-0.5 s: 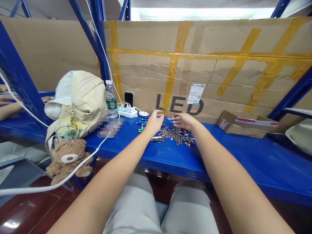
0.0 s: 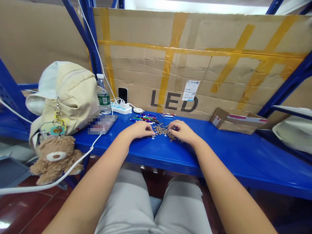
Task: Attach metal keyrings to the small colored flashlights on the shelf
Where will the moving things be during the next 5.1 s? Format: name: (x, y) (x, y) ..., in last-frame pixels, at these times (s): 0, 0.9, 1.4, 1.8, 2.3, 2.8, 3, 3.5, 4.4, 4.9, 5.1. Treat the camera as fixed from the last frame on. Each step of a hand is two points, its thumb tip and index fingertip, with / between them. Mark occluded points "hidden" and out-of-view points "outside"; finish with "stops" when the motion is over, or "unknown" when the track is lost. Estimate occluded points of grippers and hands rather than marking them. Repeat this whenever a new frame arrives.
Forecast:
left hand: (156, 134)/(152, 134) (159, 131)/(160, 129) (157, 132)/(160, 129) (159, 132)/(161, 128) (157, 130)/(160, 128) (157, 130)/(160, 128) (157, 131)/(159, 128) (157, 131)/(159, 128) (156, 131)/(159, 128) (157, 130)/(160, 124) (158, 130)/(161, 126)
right hand: (171, 130)/(169, 131) (166, 133)/(165, 133) (163, 128)/(163, 128) (161, 129)/(160, 128) (164, 132)/(162, 130) (160, 134)/(160, 135) (161, 132)/(160, 132) (161, 133)/(161, 133) (165, 129)/(165, 127) (166, 135)/(167, 136) (165, 135)/(168, 137)

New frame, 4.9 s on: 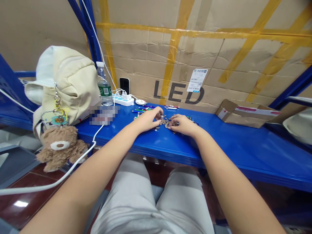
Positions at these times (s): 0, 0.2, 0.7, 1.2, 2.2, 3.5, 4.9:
right hand: (169, 127)/(170, 128) (169, 127)/(171, 130) (169, 120)/(169, 121) (169, 118)/(170, 117) (165, 126)/(166, 127) (175, 114)/(174, 113) (176, 122)/(177, 123)

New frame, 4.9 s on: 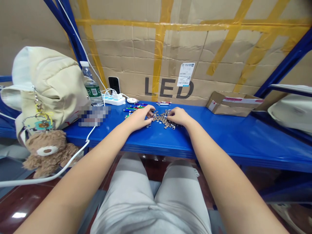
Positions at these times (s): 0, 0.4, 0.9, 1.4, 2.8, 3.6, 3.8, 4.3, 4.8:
left hand: (153, 120)/(156, 112) (153, 120)/(156, 112) (153, 120)/(157, 112) (153, 120)/(158, 113) (156, 116)/(158, 115) (157, 115)/(158, 112) (157, 116)/(158, 113) (156, 113)/(158, 111) (156, 117)/(158, 115)
right hand: (167, 118)/(168, 118) (171, 116)/(170, 117) (170, 116)/(170, 116) (159, 110)/(158, 110) (156, 114)/(160, 117) (158, 114)/(158, 115) (158, 113)/(159, 118) (159, 112)/(160, 117) (160, 117)/(162, 121)

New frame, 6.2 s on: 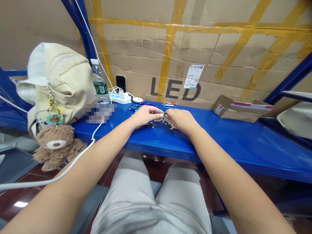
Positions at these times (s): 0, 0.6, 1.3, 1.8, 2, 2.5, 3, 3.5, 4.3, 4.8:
silver metal keyring clip: hidden hidden (191, 120) (172, 111) (168, 116) (165, 114) (163, 117) (166, 113) (167, 113) (168, 110)
left hand: (164, 116)/(164, 114) (164, 115)/(165, 113) (162, 112)/(163, 111) (166, 116)/(166, 111) (169, 123)/(168, 117) (161, 114)/(159, 118) (160, 117)/(158, 121) (159, 111)/(162, 113) (164, 111)/(167, 111) (164, 110)/(167, 110)
right hand: (167, 116)/(168, 117) (166, 111)/(166, 118) (192, 123)/(192, 126) (173, 109)/(175, 111) (166, 113)/(168, 114) (167, 116)/(166, 112) (162, 122)/(163, 122) (166, 115)/(167, 119) (166, 116)/(168, 120) (168, 112)/(170, 117)

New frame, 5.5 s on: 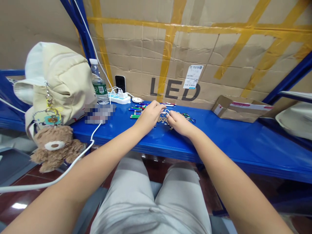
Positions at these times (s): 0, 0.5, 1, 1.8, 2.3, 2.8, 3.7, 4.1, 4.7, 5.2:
silver mini flashlight: (162, 110) (165, 111) (165, 109) (164, 104) stops
silver metal keyring clip: (167, 112) (168, 111) (168, 109) (167, 104) stops
dark blue mini flashlight: hidden hidden hidden hidden (151, 109) (153, 108) (160, 115) (161, 114) stops
left hand: (163, 109)/(167, 108) (166, 114)/(169, 109) (164, 110)/(167, 108) (148, 111)/(149, 112) (146, 112)/(148, 112) (156, 110)/(157, 108) (161, 119)/(164, 117) (159, 115)/(163, 114) stops
right hand: (166, 115)/(170, 120) (169, 113)/(171, 119) (169, 111)/(172, 116) (175, 113)/(177, 116) (171, 127)/(169, 124) (168, 124)/(169, 126) (165, 117)/(165, 116) (169, 117)/(168, 114) (165, 117)/(162, 115) (165, 115)/(164, 115)

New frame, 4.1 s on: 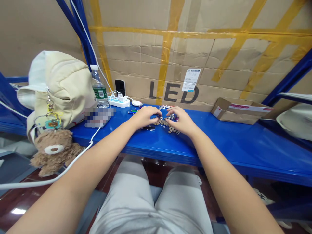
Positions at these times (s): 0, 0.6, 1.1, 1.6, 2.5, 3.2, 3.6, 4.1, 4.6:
left hand: (157, 119)/(162, 117) (158, 120)/(161, 118) (158, 119)/(161, 117) (157, 116)/(161, 114) (161, 116)/(167, 108) (159, 119)/(162, 116) (158, 119)/(160, 116) (159, 121)/(161, 118) (159, 123)/(160, 122)
right hand: (167, 120)/(166, 117) (163, 120)/(160, 118) (164, 118)/(162, 118) (164, 117)/(164, 115) (165, 120)/(162, 117) (165, 120)/(165, 117) (166, 127)/(168, 128) (165, 126)/(165, 126) (164, 118)/(164, 118)

